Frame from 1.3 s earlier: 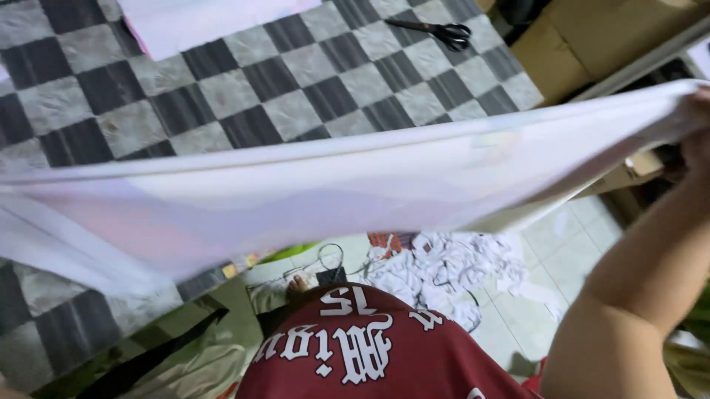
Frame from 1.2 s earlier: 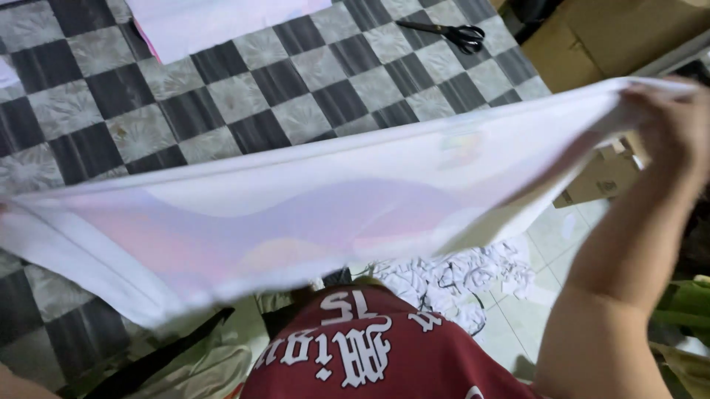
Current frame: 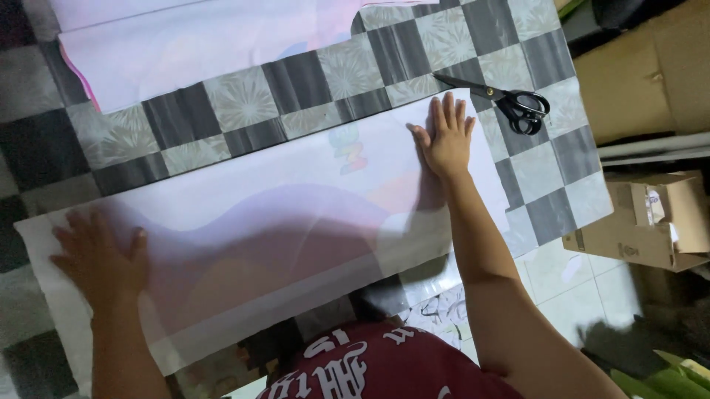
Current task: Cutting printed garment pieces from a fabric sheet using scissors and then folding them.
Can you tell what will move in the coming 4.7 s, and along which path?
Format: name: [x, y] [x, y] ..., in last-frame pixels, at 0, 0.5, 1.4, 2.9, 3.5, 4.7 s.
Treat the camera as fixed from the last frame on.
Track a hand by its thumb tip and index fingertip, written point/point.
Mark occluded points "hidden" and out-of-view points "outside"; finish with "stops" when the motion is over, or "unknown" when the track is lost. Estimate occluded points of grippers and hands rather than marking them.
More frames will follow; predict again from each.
black scissors: [499, 96] [493, 90] [533, 164] outside outside outside
left hand: [137, 230]/[88, 210] [147, 231]/[98, 213] [113, 250]/[53, 237] outside/[104, 395] stops
right hand: [415, 126]/[437, 97] [507, 105]/[511, 86] [523, 206]/[519, 200] outside outside outside

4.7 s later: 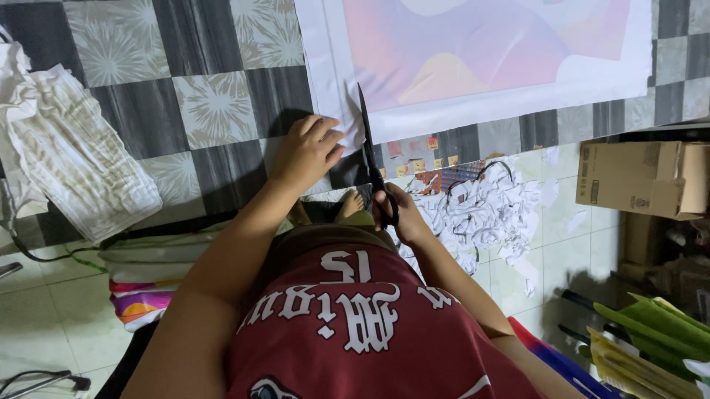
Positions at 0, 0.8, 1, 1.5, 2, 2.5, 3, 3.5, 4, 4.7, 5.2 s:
black scissors: [374, 172] [376, 151] [371, 146] [365, 133] [363, 111] [360, 88] [358, 82] [354, 52] [353, 46] [349, 38] [437, 134]
white fabric strip: hidden hidden hidden hidden hidden hidden hidden hidden hidden [319, 51] [379, 150]
left hand: [342, 146]/[341, 137] [340, 149]/[341, 137] [339, 150]/[341, 139] [338, 150]/[334, 140] [340, 146]/[331, 139] [340, 147]/[335, 138] [341, 142]/[336, 136] [339, 141]/[334, 136] [339, 139]/[332, 138] [331, 138]/[336, 133] [393, 159]/[407, 149]
right hand: [376, 190]/[374, 201] [374, 163]/[373, 179] [367, 163]/[370, 178] [364, 150]/[366, 165] [360, 129]/[361, 147] [361, 102]/[360, 125] [355, 101]/[360, 120] [355, 67]/[355, 94] [351, 59]/[354, 89] [343, 78]/[353, 83] [421, 192]/[433, 168]

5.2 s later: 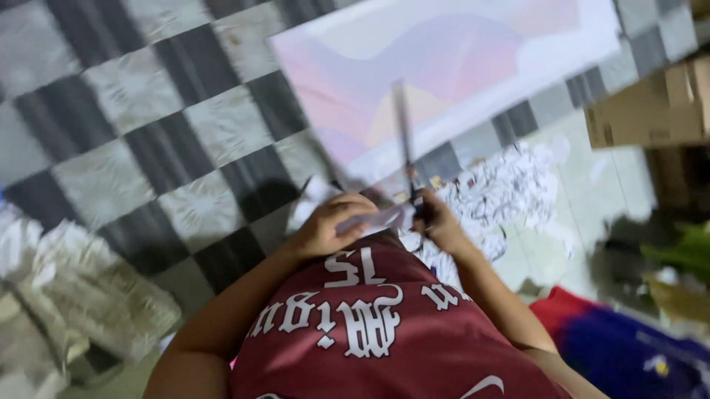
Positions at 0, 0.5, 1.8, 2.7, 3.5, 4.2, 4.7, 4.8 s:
pastel printed fabric sheet: [444, 69] [426, 70] [457, 58] [480, 46] [480, 46] [449, 59] stops
black scissors: [409, 166] [572, 177] [621, 47] [569, 119] [539, 145] stops
left hand: [365, 223]/[375, 211] [391, 155]/[401, 141] [519, 117]/[521, 93] [508, 108]/[510, 96] [448, 69]/[451, 36] [461, 124]/[463, 121] [455, 101]/[451, 103] [465, 111]/[460, 112]
right hand: [411, 225]/[415, 199] [554, 196]/[555, 194] [595, 83]/[611, 76] [569, 146]/[566, 143] [543, 165]/[531, 178] stops

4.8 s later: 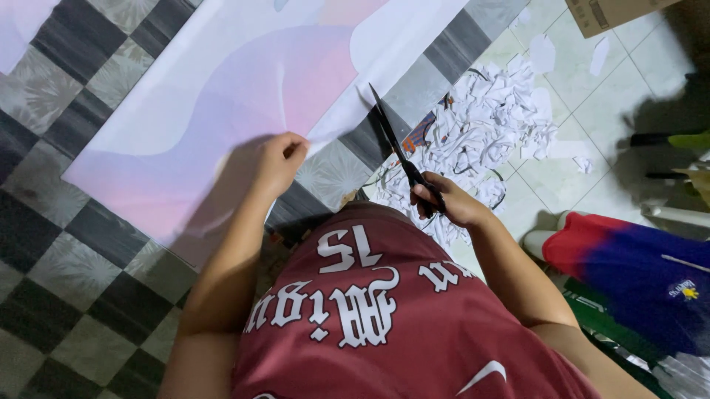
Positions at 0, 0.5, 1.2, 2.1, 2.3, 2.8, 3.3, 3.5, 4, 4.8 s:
pastel printed fabric sheet: [275, 89] [275, 85] [260, 84] stops
black scissors: [404, 161] [402, 158] [395, 145] [395, 139] [398, 138] [390, 131] [378, 125] [375, 126] [360, 125] [342, 123]
left hand: [308, 148]/[308, 149] [219, 145]/[193, 120] [181, 171]/[140, 150] [180, 168]/[139, 146] [181, 168]/[139, 146] [179, 168]/[139, 146] [179, 168]/[139, 147] [180, 169]/[139, 147] [178, 169]/[137, 147] [178, 174]/[136, 152]
right hand: [411, 187]/[413, 194] [408, 184]/[414, 188] [401, 169]/[413, 177] [402, 167]/[415, 172] [405, 166]/[419, 170] [395, 155]/[409, 165] [381, 152]/[398, 161] [377, 154]/[391, 164] [361, 150]/[370, 164] [334, 141]/[338, 159]

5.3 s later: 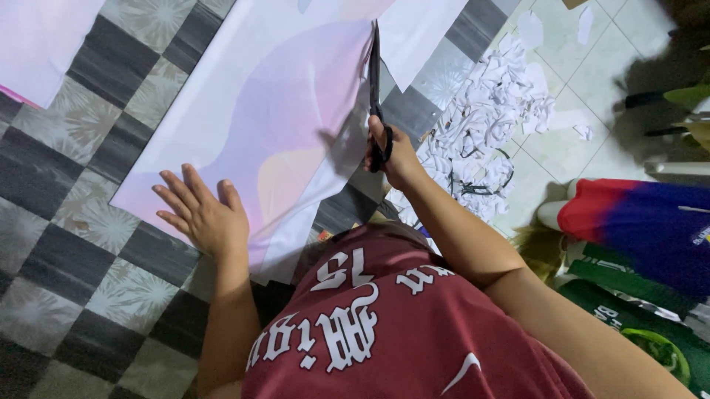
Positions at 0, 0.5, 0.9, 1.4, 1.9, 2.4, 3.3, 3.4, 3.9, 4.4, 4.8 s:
black scissors: [374, 105] [369, 106] [366, 95] [356, 90] [347, 87] [352, 72] [351, 62] [350, 62] [350, 62] [351, 58] [356, 46]
right hand: [371, 116]/[370, 139] [362, 117]/[361, 140] [363, 101]/[355, 127] [349, 99]/[336, 122] [338, 92]/[325, 114] [345, 75]/[327, 99] [341, 65]/[323, 89] [342, 65]/[323, 89] [343, 64]/[323, 88] [343, 60]/[322, 81] [349, 48]/[328, 69]

